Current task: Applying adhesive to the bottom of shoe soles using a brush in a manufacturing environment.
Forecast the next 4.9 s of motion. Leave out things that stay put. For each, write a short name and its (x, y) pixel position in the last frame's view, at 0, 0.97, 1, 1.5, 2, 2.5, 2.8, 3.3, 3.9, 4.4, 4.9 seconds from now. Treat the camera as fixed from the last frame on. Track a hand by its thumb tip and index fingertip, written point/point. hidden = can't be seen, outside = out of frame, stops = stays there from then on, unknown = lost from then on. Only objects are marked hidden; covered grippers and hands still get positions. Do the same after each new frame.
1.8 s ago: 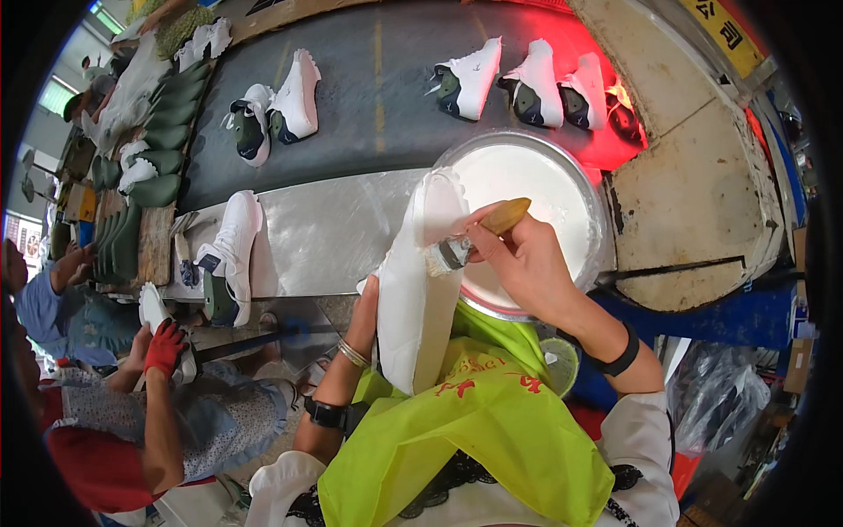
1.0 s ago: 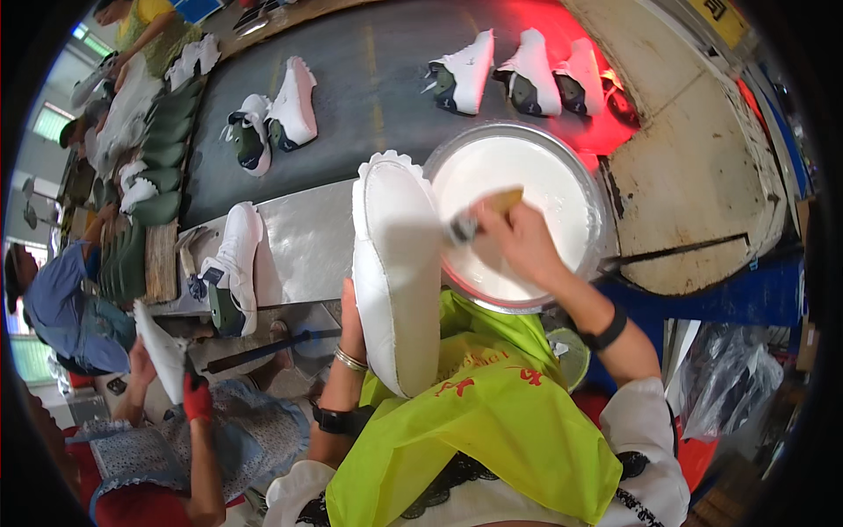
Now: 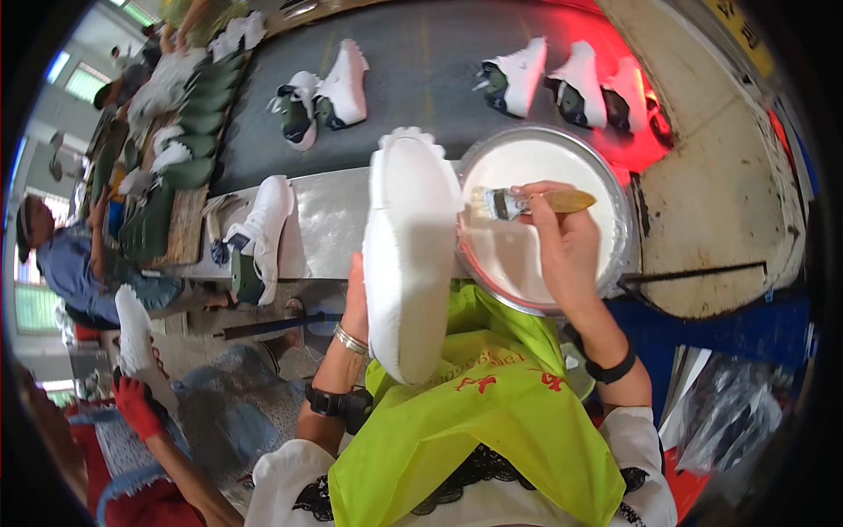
wooden-handled glue brush: (524, 203) (466, 271) (467, 274) (473, 177) (572, 176) (600, 169) (604, 159) (612, 180) (554, 185) (562, 177) (504, 199)
white sneaker with dark heel: (411, 257) (430, 257) (429, 257) (415, 245) (418, 103) (493, 69) stops
white sneaker with dark heel: (342, 87) (342, 87) (342, 87) (342, 87) (342, 87) (342, 87) (364, 78) (387, 70) (365, 240) (429, 274) (457, 276)
left hand: (355, 248)/(403, 243) (371, 247)/(411, 248) (371, 246)/(411, 248) (360, 233)/(409, 225) (383, 86)/(415, 96) (453, 62)/(438, 80) (350, 87)/(338, 107) (365, 62)/(353, 90) (361, 233)/(382, 229) (398, 280)/(425, 276) (423, 278)/(445, 282)
right hand: (532, 201)/(526, 193) (469, 287)/(451, 274) (473, 287)/(454, 273) (475, 190)/(466, 172) (569, 183)/(569, 169) (607, 174)/(601, 170) (615, 164)/(609, 157) (624, 181)/(619, 177) (559, 181)/(556, 175) (572, 168)/(567, 165) (506, 186)/(492, 193)

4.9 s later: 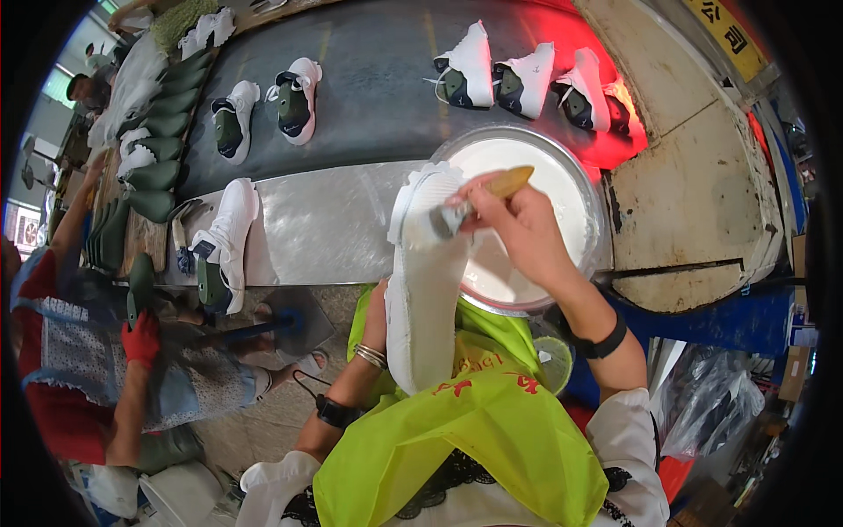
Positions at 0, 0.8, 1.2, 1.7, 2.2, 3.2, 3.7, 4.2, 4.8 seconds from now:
wooden-handled glue brush: (474, 203) (458, 282) (489, 154) (501, 147) (461, 249) (530, 178) (484, 180) (504, 235) (486, 152)
white sneaker with dark heel: (425, 279) (419, 276) (424, 289) (430, 293) (423, 294) (397, 276) (419, 279) (413, 273) (419, 236)
left hand: (391, 281)/(413, 284) (374, 277)/(407, 273) (372, 283)/(400, 286) (372, 287)/(395, 293) (372, 285)/(394, 295) (359, 288)/(383, 285) (374, 281)/(404, 278) (368, 279)/(395, 276) (386, 238)/(408, 243)
right hand: (476, 190)/(461, 196) (465, 294)/(446, 271) (494, 131)/(487, 144) (503, 124)/(504, 143) (454, 244)/(475, 258) (532, 184)/(529, 174) (479, 193)/(482, 174) (505, 241)/(498, 231) (486, 167)/(486, 151)

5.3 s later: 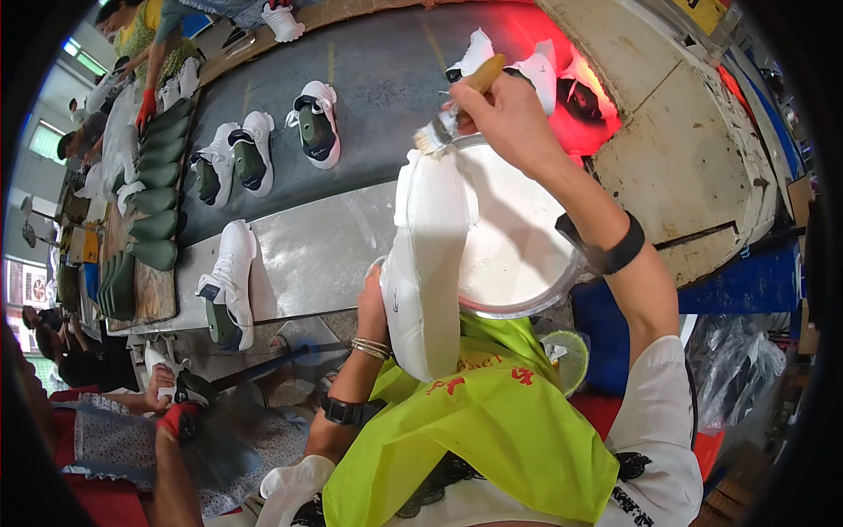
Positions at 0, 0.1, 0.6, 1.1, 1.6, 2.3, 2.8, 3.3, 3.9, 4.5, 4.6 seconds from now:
wooden-handled glue brush: (458, 109) (466, 120) (465, 138) (542, 164) (547, 152) (575, 176) (512, 185) (498, 170) (449, 158) (445, 173) (452, 238)
white sneaker with dark heel: (427, 263) (429, 261) (406, 240) (366, 89) (440, 83) stops
white sneaker with dark heel: (317, 124) (317, 124) (317, 124) (317, 124) (317, 124) (311, 103) (322, 166) (388, 295) (421, 283) (408, 270) (407, 266)
left hand: (375, 263)/(402, 265) (375, 259)/(402, 263) (366, 249)/(395, 246) (326, 107)/(343, 117) (357, 105)/(311, 102) (302, 114)/(280, 142) (284, 200)/(319, 189) (357, 309)/(384, 299) (388, 286)/(416, 282) (374, 268)/(406, 262) (375, 265)/(407, 259)
right hand: (457, 86)/(454, 99) (465, 99)/(464, 111) (471, 145)/(464, 137) (551, 164)/(539, 156) (558, 154)/(548, 143) (588, 176)/(578, 170) (513, 180)/(513, 175) (503, 162)/(495, 159) (450, 141)/(442, 149) (452, 186)/(442, 171) (459, 244)/(441, 227)

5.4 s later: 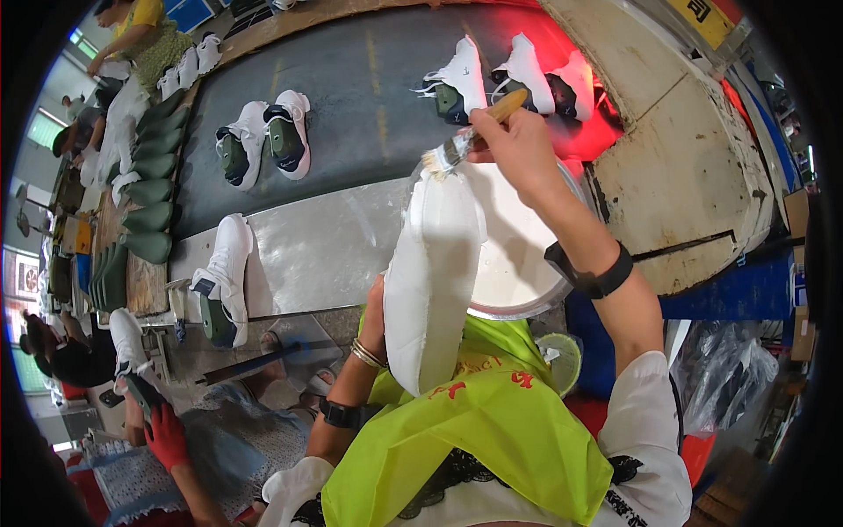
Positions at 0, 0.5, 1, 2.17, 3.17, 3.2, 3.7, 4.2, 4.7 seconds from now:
wooden-handled glue brush: (472, 136) (479, 152) (461, 170) (541, 188) (546, 188) (549, 191) (553, 207) (494, 182) (460, 208)
white sneaker with dark heel: (432, 281) (413, 282) (389, 280) (350, 168) (439, 84) stops
white sneaker with dark heel: (288, 133) (288, 133) (288, 133) (288, 133) (308, 104) (310, 103) (306, 155) (395, 302) (414, 285)
left hand: (390, 273)/(415, 270) (369, 284)/(395, 282) (358, 286)/(385, 276) (321, 165)/(352, 162) (325, 100)/(271, 109) (324, 101)/(271, 108) (272, 154)/(293, 160) (355, 311)/(381, 303) (377, 291)/(402, 286)
right hand: (470, 114)/(469, 131) (489, 148)/(485, 145) (470, 175)/(460, 164) (549, 182)/(533, 173) (567, 179)/(549, 177) (568, 183)/(549, 181) (561, 199)/(551, 198) (496, 172)/(495, 168) (465, 189)/(452, 190)

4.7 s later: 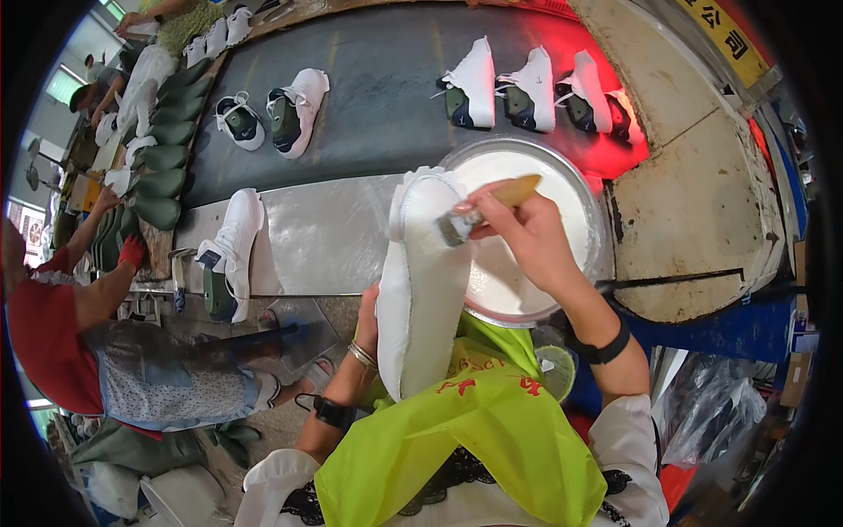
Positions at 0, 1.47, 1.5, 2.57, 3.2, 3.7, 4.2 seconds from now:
wooden-handled glue brush: (482, 211) (471, 178) (477, 166) (483, 187) (447, 257) (513, 208) (549, 186)
white sneaker with dark heel: (423, 281) (430, 298) (431, 296) (422, 282) (415, 280) (391, 168) (453, 91)
left hand: (385, 283)/(410, 280) (388, 286)/(414, 288) (390, 287)/(415, 290) (376, 287)/(402, 285) (371, 281)/(401, 278) (358, 159)/(389, 163) (379, 84)/(357, 80)
right hand: (489, 192)/(475, 191) (481, 155)/(472, 168) (480, 147)/(472, 160) (487, 201)/(485, 185) (443, 268)/(435, 253) (508, 221)/(500, 200) (559, 184)/(551, 177)

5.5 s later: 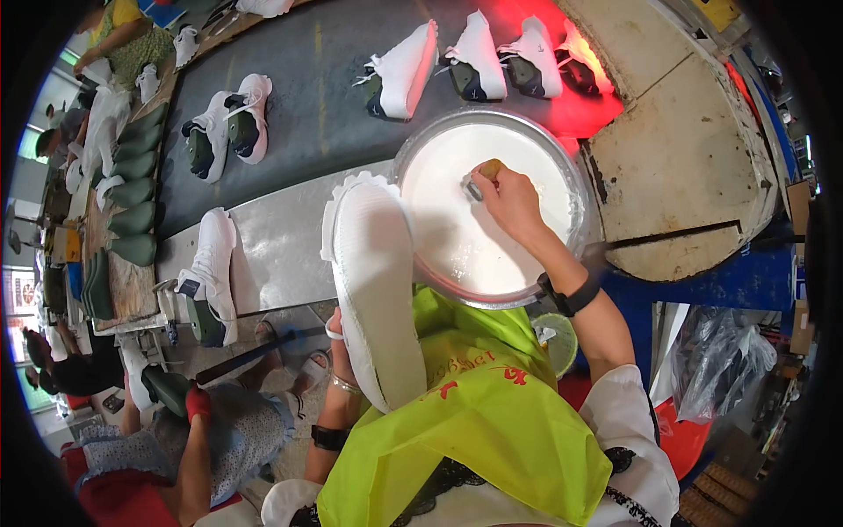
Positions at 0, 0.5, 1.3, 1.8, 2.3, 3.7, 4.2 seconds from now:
wooden-handled glue brush: (481, 180) (474, 167) (434, 200) (468, 121) (447, 158) (453, 210) (416, 284)
white sneaker with dark heel: (374, 290) (388, 271) (395, 263) (412, 276) (407, 279) (356, 281) (364, 277)
left hand: (335, 306)/(368, 294) (347, 282)/(390, 270) (350, 269)/(397, 257) (362, 278)/(399, 270) (350, 288)/(395, 275) (326, 292)/(354, 274) (325, 282)/(359, 267)
right hand: (477, 180)/(479, 178) (477, 164)/(467, 159) (442, 207)/(429, 196) (470, 100)/(468, 120) (439, 141)/(444, 158) (457, 195)/(448, 198) (416, 283)/(401, 268)

